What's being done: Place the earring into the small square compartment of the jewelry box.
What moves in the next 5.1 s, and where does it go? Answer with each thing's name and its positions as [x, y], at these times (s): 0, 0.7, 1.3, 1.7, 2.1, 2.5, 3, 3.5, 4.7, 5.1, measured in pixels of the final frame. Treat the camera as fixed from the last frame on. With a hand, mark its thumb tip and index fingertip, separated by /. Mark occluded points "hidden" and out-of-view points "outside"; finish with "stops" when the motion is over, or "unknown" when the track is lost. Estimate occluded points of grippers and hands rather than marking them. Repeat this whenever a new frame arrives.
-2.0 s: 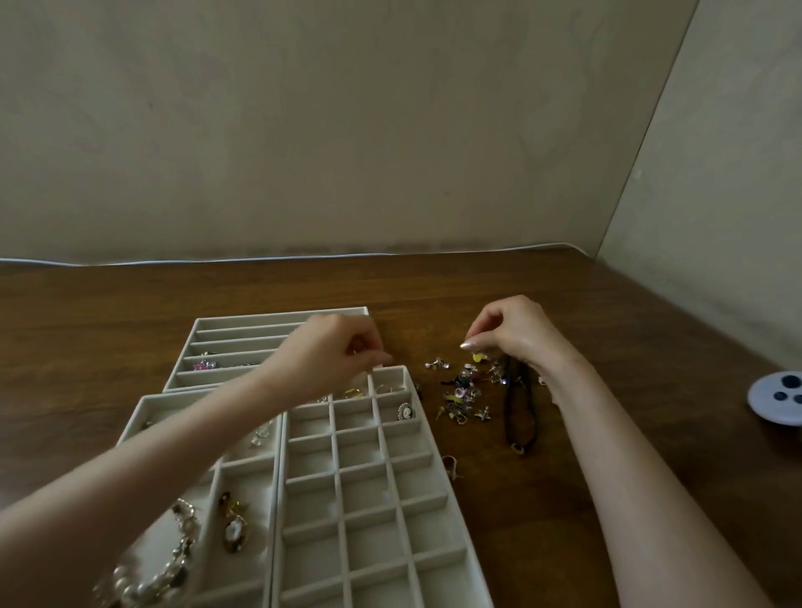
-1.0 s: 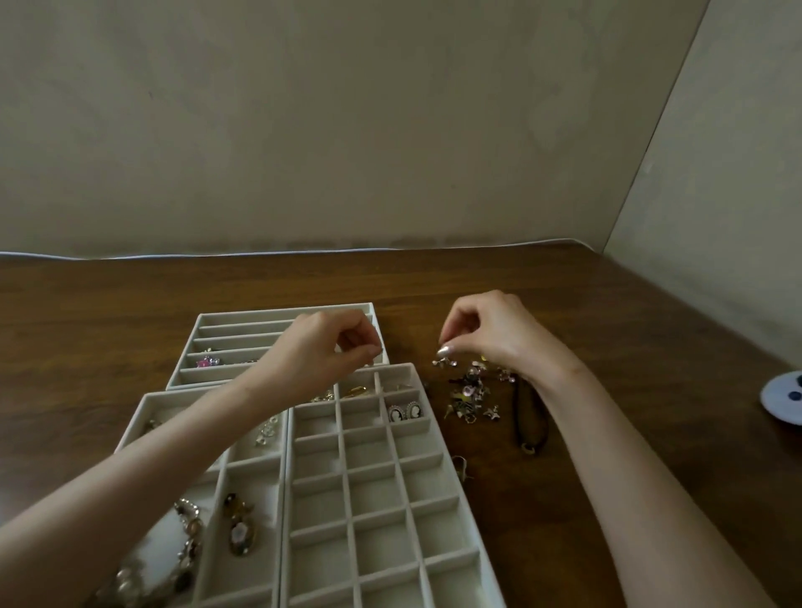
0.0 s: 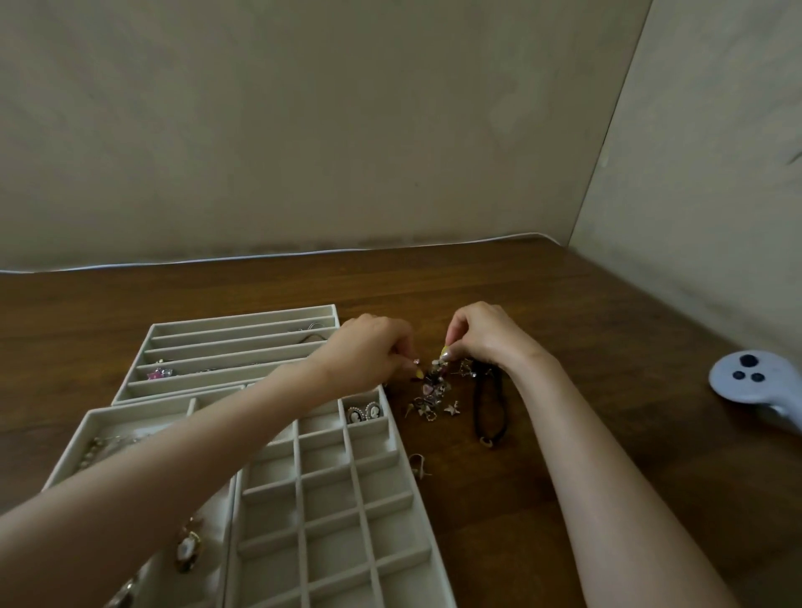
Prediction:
yellow earring: [419, 372] [327, 412] [312, 426] stops
yellow earring: [445, 352] [425, 336] [406, 328] [319, 400] [324, 424] stops
silver dangle earring: [417, 465] [417, 465] [417, 465] [417, 465] [417, 465] [417, 465] hidden hidden [418, 400] [368, 387]
silver and white earring: [522, 391] [522, 391] [522, 391] [522, 391] [522, 391] hidden hidden hidden [531, 393] [473, 385]
left hand: [418, 362]/[411, 358] [320, 410]/[329, 408] [324, 406]/[311, 405] [295, 364]/[292, 372] [299, 370]/[295, 377] [317, 372]/[314, 373] [448, 481]/[436, 430] [456, 453]/[441, 432] [432, 410]/[423, 395] [383, 387]/[375, 374]
right hand: [443, 353]/[444, 347] [424, 337]/[424, 329] [404, 327]/[405, 322] [318, 402]/[318, 394] [331, 410]/[322, 422] [351, 353]/[342, 354] [436, 335]/[430, 337] [467, 340]/[457, 341] [523, 402]/[533, 380] [469, 387]/[467, 376]

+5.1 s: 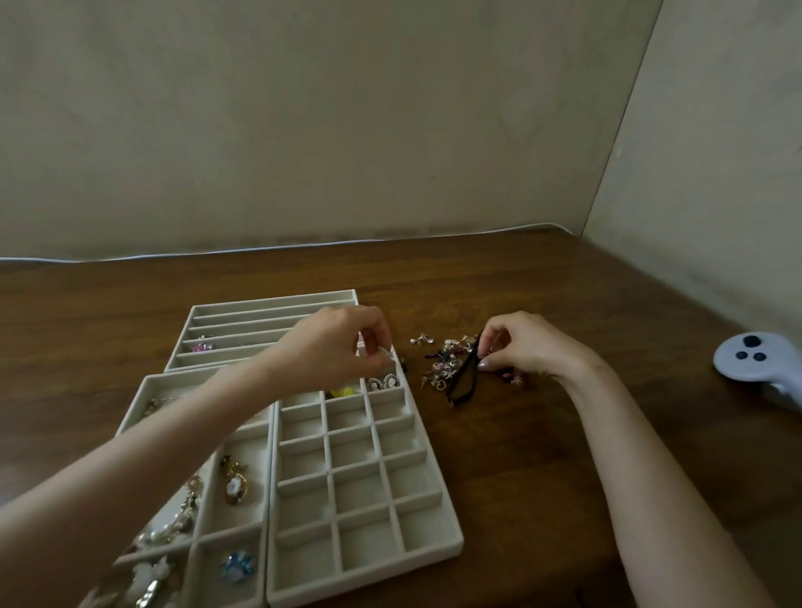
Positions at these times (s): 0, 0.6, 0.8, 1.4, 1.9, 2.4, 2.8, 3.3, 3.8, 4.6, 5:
silver dangle earring: [386, 359] [301, 390] [297, 393] stops
silver and white earring: [482, 361] [454, 342] [449, 340] [320, 370] [312, 397] stops
black ribbon choker: [464, 374] [464, 374] [464, 374] [464, 374] [464, 374] [459, 365] [468, 337] [428, 291] [371, 290] [248, 340] [247, 349]
left hand: [400, 359]/[393, 348] [310, 395]/[314, 380] [303, 396]/[314, 383] [299, 322]/[304, 314] [316, 331]/[326, 327] [466, 404]/[466, 376] [453, 356]/[453, 345] [391, 288]/[393, 285] [332, 291]/[326, 285] [207, 363]/[205, 352] [219, 344]/[207, 347]
right hand: [480, 364]/[478, 354] [456, 346]/[448, 333] [449, 350]/[440, 333] [319, 375]/[309, 358] [378, 329]/[369, 323] [461, 323]/[449, 324] [431, 290]/[424, 318] [451, 306]/[437, 295] [455, 295]/[441, 288] [357, 327]/[354, 328] [356, 322]/[340, 314]

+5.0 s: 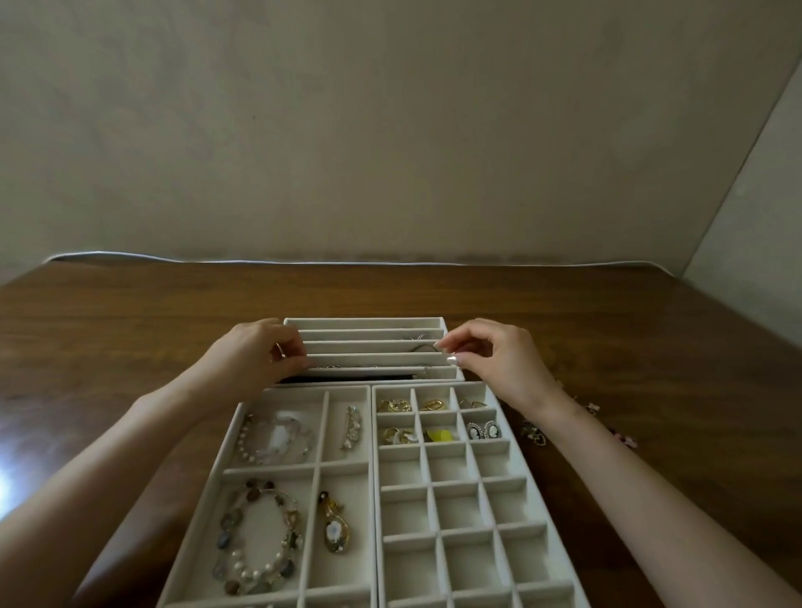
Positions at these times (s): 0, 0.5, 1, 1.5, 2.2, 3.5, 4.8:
pink gem earring: hidden hidden hidden hidden hidden [551, 395] [513, 420]
left hand: [313, 363]/[304, 366] [377, 359]/[372, 361] [532, 409]/[529, 402] [517, 391]/[529, 388] [538, 436]/[530, 424] [525, 461]/[516, 454] [541, 450]/[522, 413]
right hand: [452, 356]/[438, 346] [509, 347]/[500, 343] [569, 421]/[561, 408] [550, 428]/[558, 427] [580, 390]/[573, 398] [601, 406]/[556, 382] [520, 425]/[518, 422]

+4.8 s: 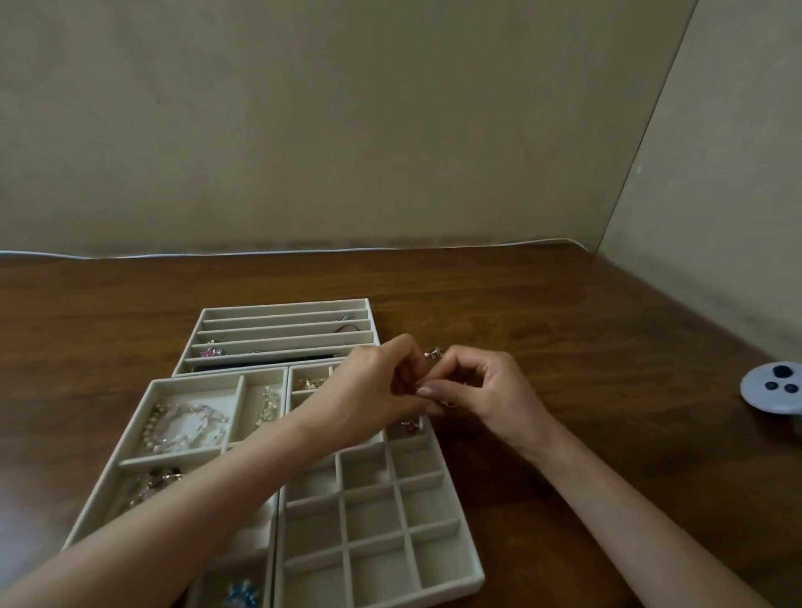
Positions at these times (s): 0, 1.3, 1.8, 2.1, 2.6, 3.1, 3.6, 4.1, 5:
pink gem earring: [420, 386] [397, 432] stops
black bow earring: hidden [448, 371] [450, 365] [451, 361] [454, 354] [418, 365] [350, 429] [348, 442] [348, 442]
black bow earring: hidden hidden hidden hidden hidden hidden hidden [426, 360] [391, 395]
left hand: [443, 410]/[425, 378] [420, 390]/[410, 388] [412, 370]/[411, 369] [412, 368]/[413, 368] [422, 375]/[417, 358] [418, 379]/[404, 363] [378, 429]/[373, 413] [392, 380]/[377, 375] [384, 343]/[385, 340]
right hand: [420, 388]/[420, 386] [462, 363]/[444, 347] [452, 371]/[444, 369] [452, 369]/[445, 357] [458, 343]/[454, 343] [422, 348]/[424, 351] [418, 371]/[409, 356] [428, 356]/[430, 356] [392, 388]/[392, 382]

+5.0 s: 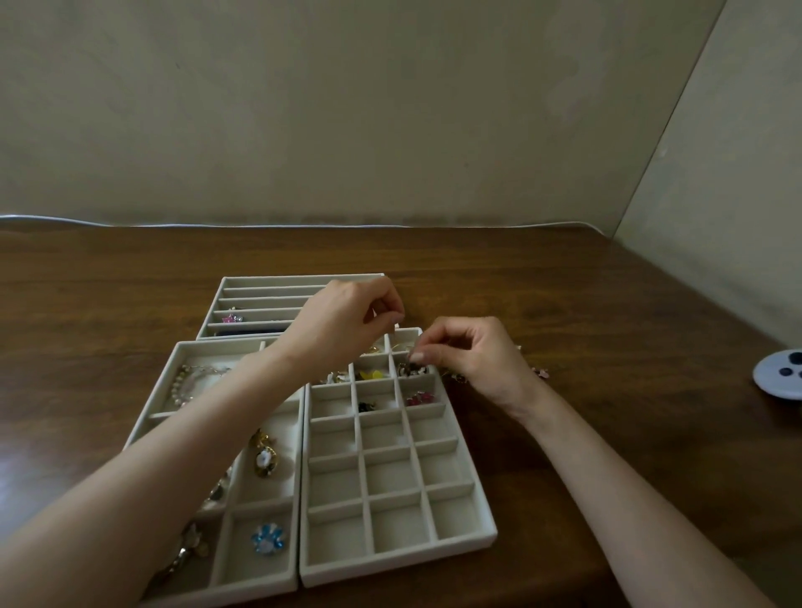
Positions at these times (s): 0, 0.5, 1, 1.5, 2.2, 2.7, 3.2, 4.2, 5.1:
black bow earring: [409, 365] [383, 403] stops
pink and black earring: hidden hidden [468, 364] [468, 364] [465, 353] [462, 345] [457, 332] [334, 404] [334, 404]
pink and black earring: [540, 372] [540, 372] [540, 372] [540, 372] [540, 372] [540, 372] [540, 372] [540, 372] [520, 374]
left hand: [402, 314]/[403, 311] [397, 315]/[399, 313] [415, 335]/[418, 333] [417, 342]/[422, 339] [418, 345]/[421, 342] [421, 347]/[423, 345] [425, 345]/[430, 333] [398, 317]/[405, 315] [408, 335]/[415, 335]
right hand: [410, 357]/[410, 352] [423, 333]/[416, 324] [483, 332]/[472, 327] [478, 361]/[465, 347] [475, 347]/[476, 348] [468, 346]/[464, 336] [462, 339]/[469, 330] [503, 347]/[497, 342] [512, 360]/[519, 360]

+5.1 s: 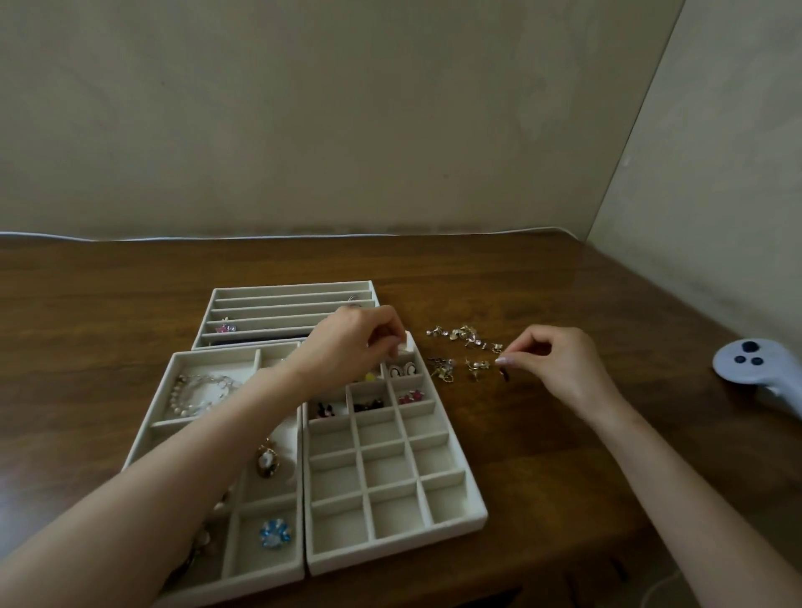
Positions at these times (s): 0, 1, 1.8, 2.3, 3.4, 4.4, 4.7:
pink and black earring: [504, 371] [321, 411] stops
gold heart earring: [446, 376] [446, 376] [446, 376] [449, 365] [414, 429] stops
left hand: [398, 338]/[404, 338] [378, 328]/[383, 329] [394, 340]/[401, 340] [394, 341]/[401, 340] [403, 346]/[405, 345] [410, 348]/[414, 342] [436, 332]/[439, 327]
right hand: [496, 358]/[502, 358] [450, 317]/[445, 316] [453, 365]/[455, 359] [444, 360]/[449, 358] [478, 333]/[474, 329] [499, 341]/[491, 334] [491, 342]/[487, 338]

